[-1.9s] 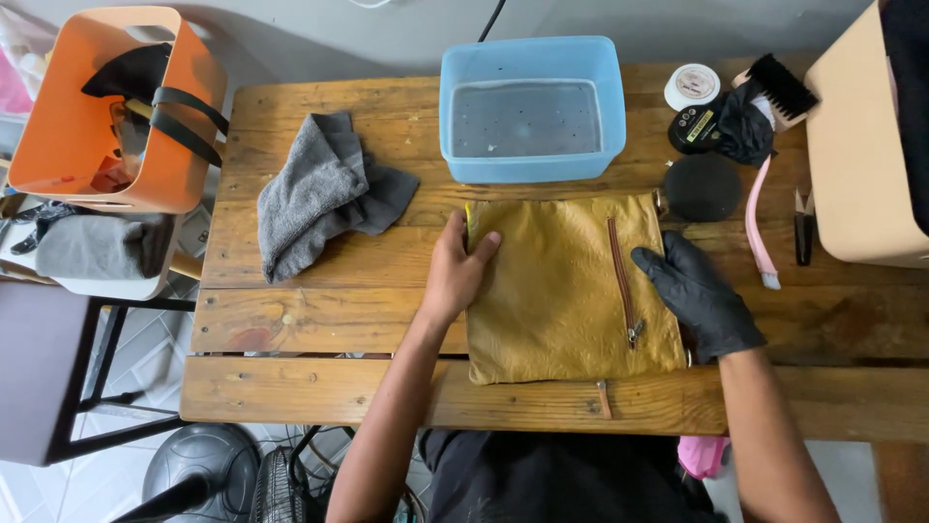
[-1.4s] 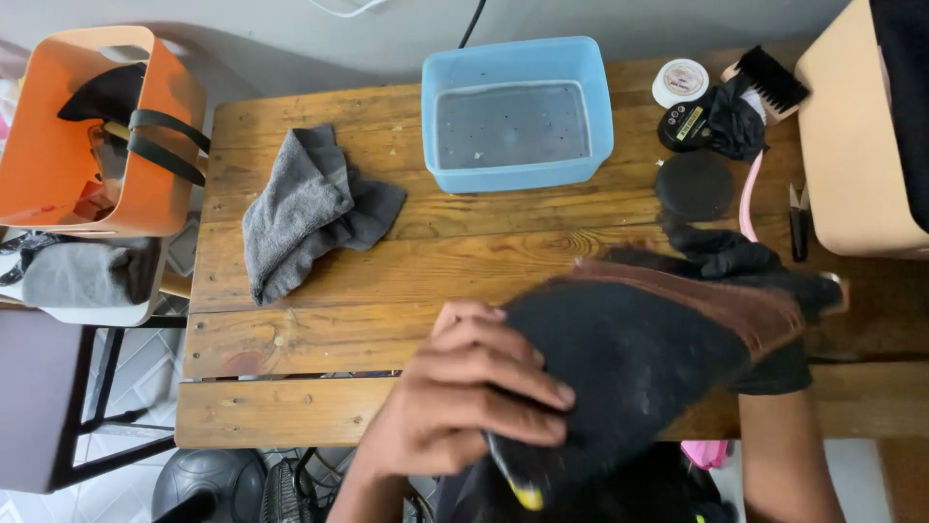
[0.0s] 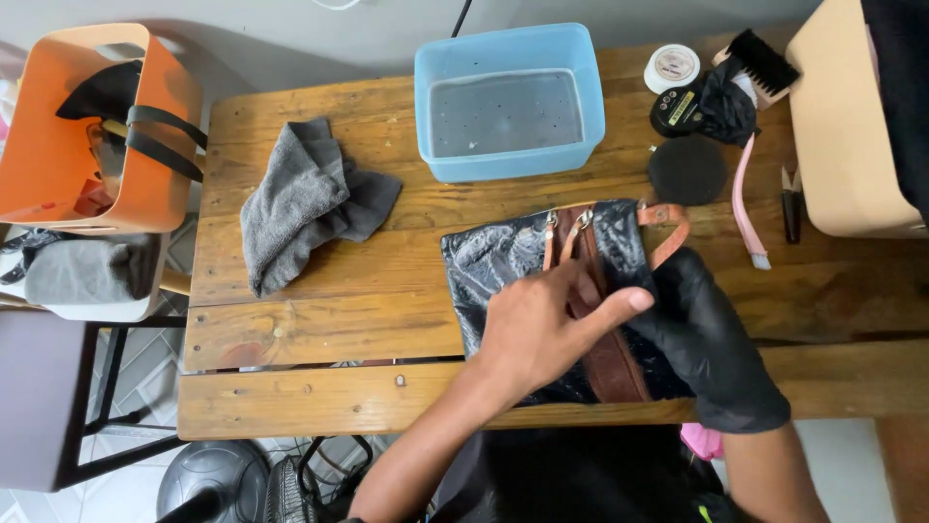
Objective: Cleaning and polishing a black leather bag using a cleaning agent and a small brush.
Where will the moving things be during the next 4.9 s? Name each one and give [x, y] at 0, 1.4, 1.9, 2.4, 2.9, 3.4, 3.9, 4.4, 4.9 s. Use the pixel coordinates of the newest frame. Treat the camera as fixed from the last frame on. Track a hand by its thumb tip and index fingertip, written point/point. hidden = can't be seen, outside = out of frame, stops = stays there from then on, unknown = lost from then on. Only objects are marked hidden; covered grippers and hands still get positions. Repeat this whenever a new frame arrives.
black leather bag with brown stripe, strap and mustard back: [566, 305] [567, 320] [548, 313] [567, 330] [558, 336] [554, 335] [543, 341] [543, 338] [542, 329]
left hand: [640, 297]/[577, 316] [533, 313]/[501, 327] [614, 337]/[569, 351] [609, 322]/[572, 340] [577, 302]/[546, 303] [593, 295]/[577, 224] [616, 261]/[600, 243] [588, 249]/[591, 206] [496, 277]/[501, 236]
right hand: [624, 297]/[618, 229] [679, 278]/[659, 273] [549, 337]/[537, 307] [591, 337]/[572, 297] [702, 293]/[673, 270] [877, 97]/[856, 10] [645, 345]/[677, 330] [826, 65]/[859, 45] [695, 198]/[706, 88]

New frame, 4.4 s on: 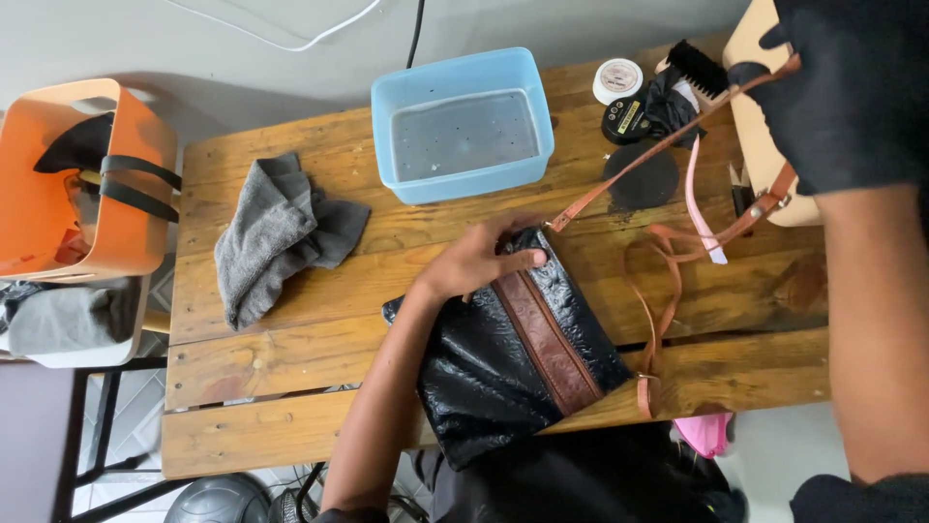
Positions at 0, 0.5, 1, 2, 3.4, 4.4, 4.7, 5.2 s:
black leather bag with brown stripe, strap and mustard back: [508, 346] [514, 337] [521, 335] [542, 320] stops
light blue plastic tub: [462, 126] [462, 126] [462, 126] [462, 126] [462, 126] [452, 123] [474, 134] [478, 140]
small clear toothbrush: hidden hidden hidden hidden hidden [448, 110] [482, 126] [487, 142]
left hand: [543, 257]/[546, 215] [464, 291]/[467, 251] [461, 299]/[450, 259] [471, 270]/[467, 239] [460, 255]/[435, 248] [371, 151]/[357, 112] [394, 174]/[378, 123] [401, 172]/[378, 129]
right hand: [748, 68]/[773, 48] [641, 200]/[637, 97] [559, 274]/[535, 224] [550, 269]/[527, 245] [507, 202]/[511, 193] [453, 125]/[454, 109] [486, 132]/[491, 122] [487, 147]/[487, 141]

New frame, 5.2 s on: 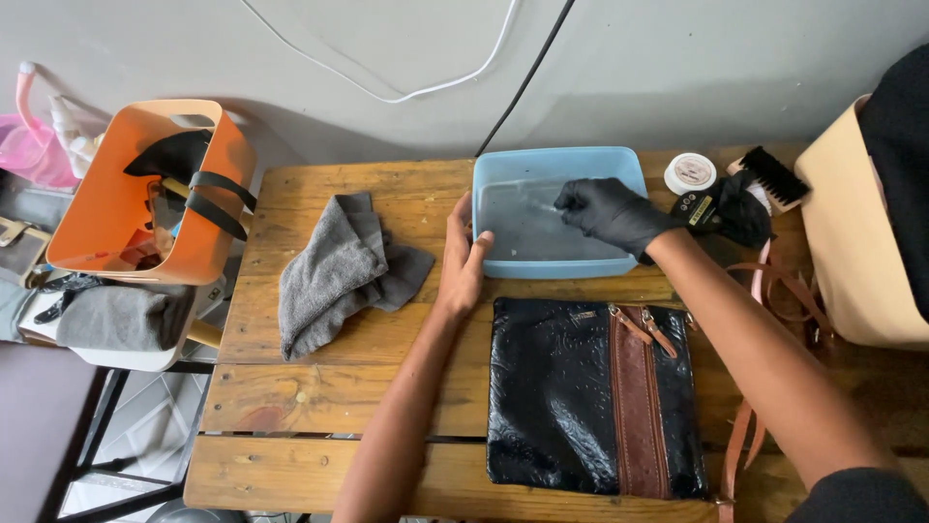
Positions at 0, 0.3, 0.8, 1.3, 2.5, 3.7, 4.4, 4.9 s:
light blue plastic tub: [559, 212] [558, 211] [559, 210] [558, 210] [559, 211] [566, 210] [586, 208] [590, 210]
small clear toothbrush: [560, 212] [552, 199] [558, 188] [557, 190] [544, 239] [590, 195] [605, 229] [591, 232]
left hand: [485, 234]/[466, 189] [480, 228]/[467, 189] [480, 227]/[461, 193] [478, 225]/[461, 193] [479, 224]/[465, 189] [487, 226]/[474, 186] [502, 225]/[482, 185] [509, 225]/[486, 183]
right hand: [560, 217]/[560, 211] [557, 206]/[558, 200] [560, 196]/[562, 188] [558, 199]/[564, 191] [551, 243]/[548, 234] [597, 205]/[599, 197] [613, 228]/[616, 229] [596, 238]/[599, 229]

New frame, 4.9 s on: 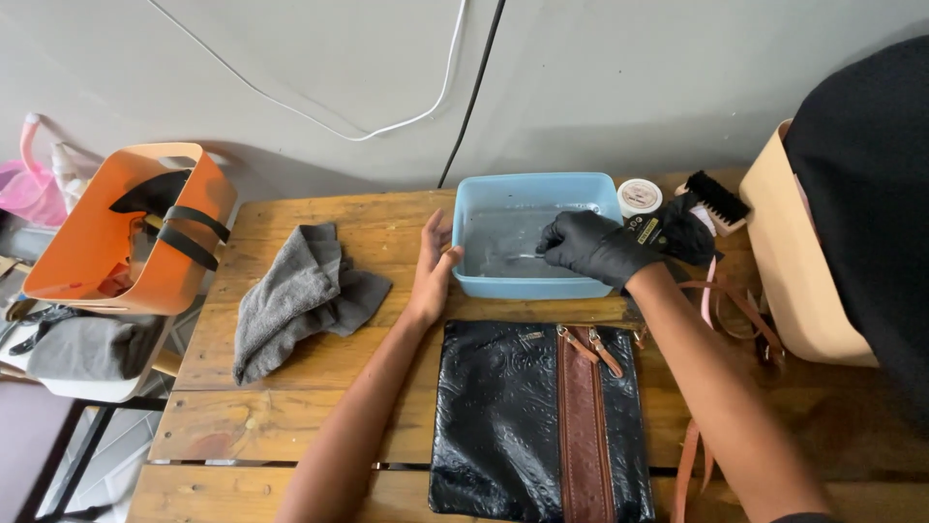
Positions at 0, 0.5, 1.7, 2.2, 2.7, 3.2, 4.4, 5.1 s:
small clear toothbrush: [536, 256] [552, 246] [527, 216] [542, 214] [571, 237] [570, 256] [608, 229] [608, 222]
right hand: [539, 261]/[545, 253] [556, 251]/[561, 247] [526, 215]/[531, 215] [539, 208]/[550, 206] [577, 232]/[585, 229] [563, 254]/[581, 241] [627, 230]/[639, 239] [628, 212]/[637, 224]

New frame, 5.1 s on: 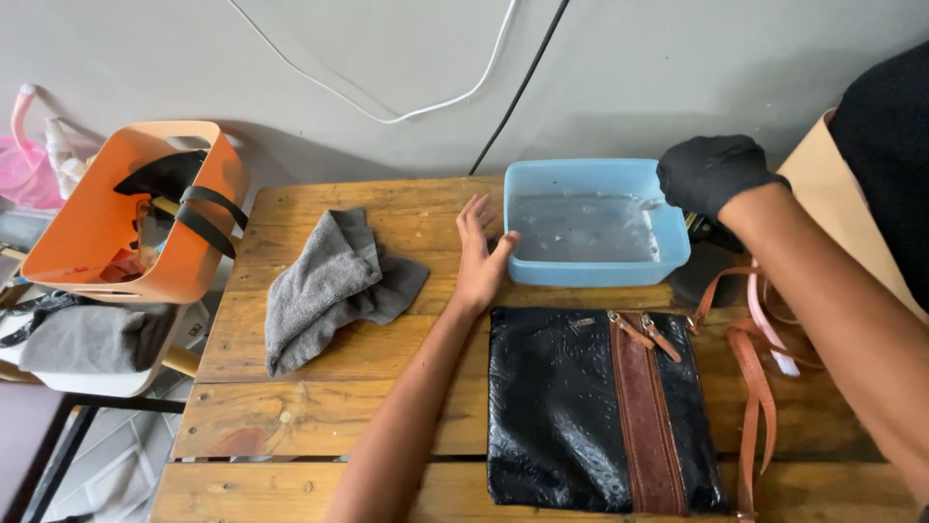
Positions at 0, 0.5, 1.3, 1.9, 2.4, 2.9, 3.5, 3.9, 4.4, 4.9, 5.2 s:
small clear toothbrush: [660, 203] [627, 192] [590, 204] [661, 196] [665, 198] [657, 192] [665, 209] [673, 216] [676, 207] [638, 241] [548, 322]
gray towel: [337, 288] [337, 288] [337, 288] [337, 288] [337, 288] [345, 287] [402, 274] stops
left hand: [512, 230]/[488, 196] [518, 235]/[488, 195] [517, 235]/[488, 195] [515, 235]/[488, 197] [458, 191]/[439, 174] [339, 267]/[345, 270] [431, 267]/[412, 239] [518, 328]/[494, 325] [501, 322]/[504, 312] stops
right hand: [684, 192]/[692, 205] [629, 188]/[637, 185] [595, 209]/[598, 208] [659, 188]/[680, 175] [685, 198]/[697, 201] [674, 193]/[674, 188] [682, 214]/[680, 214] [685, 221]/[687, 215] [684, 210]/[699, 220] [670, 262]/[661, 252] [563, 325]/[556, 303]

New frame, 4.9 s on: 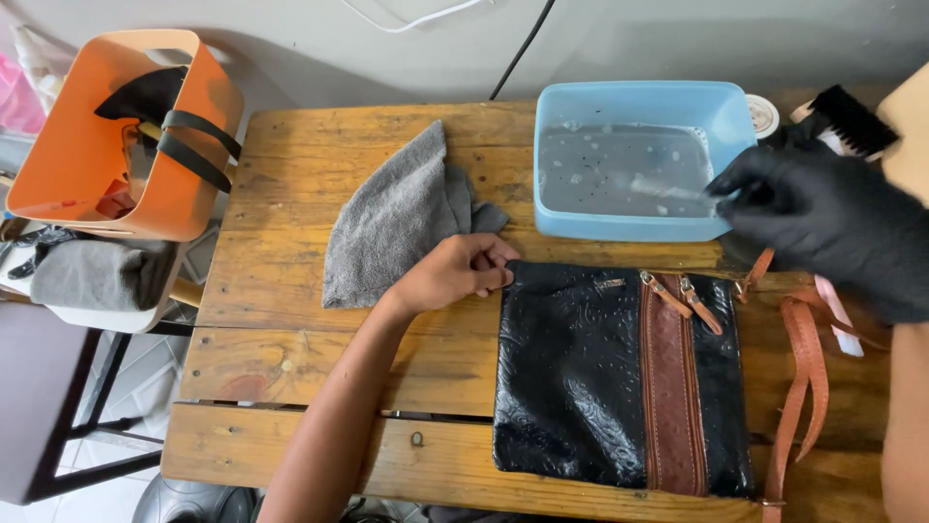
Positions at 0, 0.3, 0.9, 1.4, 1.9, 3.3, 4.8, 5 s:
small clear toothbrush: [690, 195] [568, 283] [558, 294] [556, 280] [551, 339] [568, 328] [579, 374] [589, 365]
right hand: [727, 224]/[716, 210] [585, 289]/[579, 262] [574, 300]/[574, 286] [573, 291]/[570, 278] [573, 342]/[565, 330] [596, 337]/[591, 341] [601, 381]/[597, 379] [619, 369]/[608, 368]

